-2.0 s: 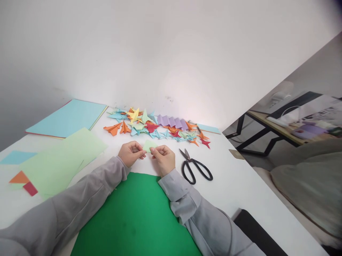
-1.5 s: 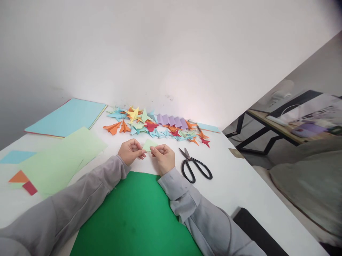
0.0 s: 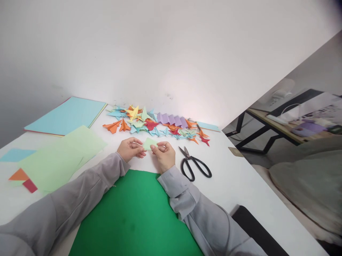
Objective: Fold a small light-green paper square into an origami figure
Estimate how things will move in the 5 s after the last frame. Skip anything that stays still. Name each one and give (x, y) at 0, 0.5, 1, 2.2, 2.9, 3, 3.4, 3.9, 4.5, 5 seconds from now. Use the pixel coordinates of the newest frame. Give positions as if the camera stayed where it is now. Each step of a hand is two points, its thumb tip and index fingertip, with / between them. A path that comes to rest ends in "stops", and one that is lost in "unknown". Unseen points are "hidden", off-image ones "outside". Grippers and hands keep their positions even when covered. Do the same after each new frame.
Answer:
left hand: (147, 149)/(141, 144) (147, 144)/(143, 146) (150, 151)/(147, 154) (149, 147)/(146, 155) (151, 152)/(147, 155) (151, 151)/(146, 155) (151, 154)/(146, 155) (150, 152)/(146, 156) (143, 153)/(145, 153) (149, 150)/(142, 151)
right hand: (152, 145)/(159, 145) (151, 145)/(158, 145) (146, 149)/(155, 145) (147, 147)/(152, 154) (148, 148)/(151, 154) (147, 147)/(151, 154) (146, 148)/(147, 152) (147, 147)/(148, 155) (150, 145)/(152, 154) (149, 145)/(152, 155)

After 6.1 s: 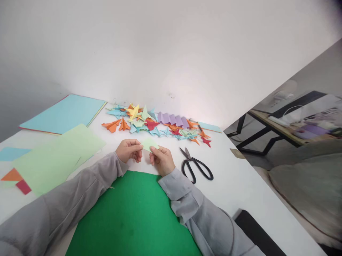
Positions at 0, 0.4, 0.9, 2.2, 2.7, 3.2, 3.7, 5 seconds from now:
small light-green origami paper: (149, 144) (150, 152) (150, 155) (149, 154) (149, 154) (149, 154) (150, 151) (144, 154)
left hand: (146, 146)/(141, 149) (145, 146)/(141, 148) (150, 152)/(140, 156) (148, 145)/(140, 155) (153, 156)/(140, 156) (150, 146)/(138, 157) (147, 146)/(144, 149) (147, 144)/(142, 148)
right hand: (152, 145)/(151, 155) (141, 157)/(144, 158) (140, 159)/(142, 164) (140, 158)/(144, 165) (140, 159)/(144, 167) (140, 159)/(144, 167) (143, 153)/(143, 157) (147, 153)/(144, 147)

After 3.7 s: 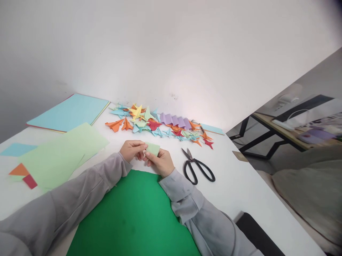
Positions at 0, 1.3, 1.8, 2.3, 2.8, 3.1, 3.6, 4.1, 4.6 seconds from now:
small light-green origami paper: (152, 150) (146, 154) stops
right hand: (145, 153)/(145, 156) (150, 152)/(146, 147) (149, 150)/(147, 153) (146, 151)/(147, 155) stops

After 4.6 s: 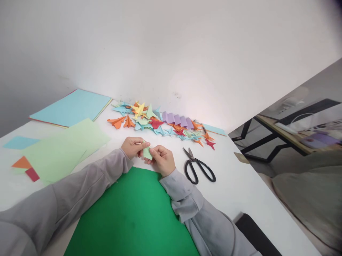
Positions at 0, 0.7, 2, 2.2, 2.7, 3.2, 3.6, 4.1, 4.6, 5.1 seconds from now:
small light-green origami paper: (147, 153) (146, 154) (146, 152) (146, 151) (148, 155) (148, 156) (152, 154) (153, 161) (153, 162) (155, 159)
left hand: (152, 144)/(148, 148) (151, 142)/(145, 150) (151, 141)/(147, 148) (149, 140)/(148, 146) (154, 146)/(149, 151) (154, 145)/(149, 151) (154, 150)/(149, 150) (154, 154)/(149, 161) (153, 157)/(146, 161) (156, 153)/(141, 156)
right hand: (149, 148)/(150, 154) (149, 149)/(149, 154) (150, 149)/(148, 153) (150, 150)/(149, 152) (148, 151)/(148, 159) (148, 152)/(148, 163) (157, 146)/(155, 160) (152, 149)/(148, 164) (151, 151)/(147, 160) (153, 148)/(152, 158)

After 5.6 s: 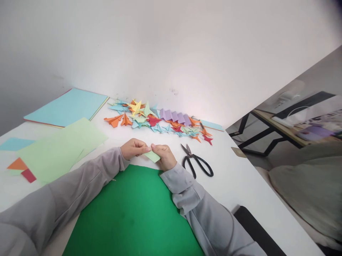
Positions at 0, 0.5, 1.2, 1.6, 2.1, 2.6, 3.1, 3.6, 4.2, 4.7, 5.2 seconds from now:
small light-green origami paper: (153, 156) (154, 152) (155, 148) (153, 143) (149, 148) (148, 148) (148, 149) (148, 151) (146, 149) (147, 151) (148, 152)
left hand: (153, 149)/(139, 154) (153, 147)/(145, 155) (153, 149)/(149, 157) (152, 147)/(149, 153) (152, 146)/(147, 144) (150, 145)/(147, 141) (147, 145)/(147, 142) (152, 146)/(150, 144) (153, 149)/(147, 144) (153, 145)/(147, 148) (154, 148)/(148, 148)
right hand: (151, 145)/(153, 156) (159, 140)/(157, 160) (152, 143)/(155, 154) (157, 140)/(156, 145) (148, 147)/(151, 147) (150, 145)/(150, 142) (149, 146)/(150, 141) (151, 146)/(150, 144) (150, 144)/(150, 148) (151, 142)/(151, 151) (151, 143)/(152, 150)

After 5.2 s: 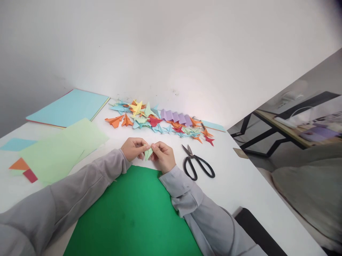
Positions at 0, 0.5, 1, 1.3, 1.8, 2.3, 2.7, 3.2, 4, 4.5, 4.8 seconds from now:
left hand: (155, 149)/(149, 149) (153, 150)/(150, 148) (153, 150)/(148, 151) (154, 152)/(147, 154) (152, 145)/(147, 150) (152, 145)/(144, 149) (154, 151)/(148, 147) (154, 153)/(148, 148) (150, 140)/(146, 143) (148, 140)/(146, 140) (149, 143)/(148, 142)
right hand: (152, 144)/(152, 151) (147, 148)/(152, 151) (150, 146)/(151, 153) (149, 146)/(153, 158) (151, 144)/(152, 156) (156, 142)/(152, 154) (154, 142)/(149, 155) (155, 141)/(149, 155) (156, 141)/(154, 142) (152, 145)/(150, 142) (152, 145)/(150, 143)

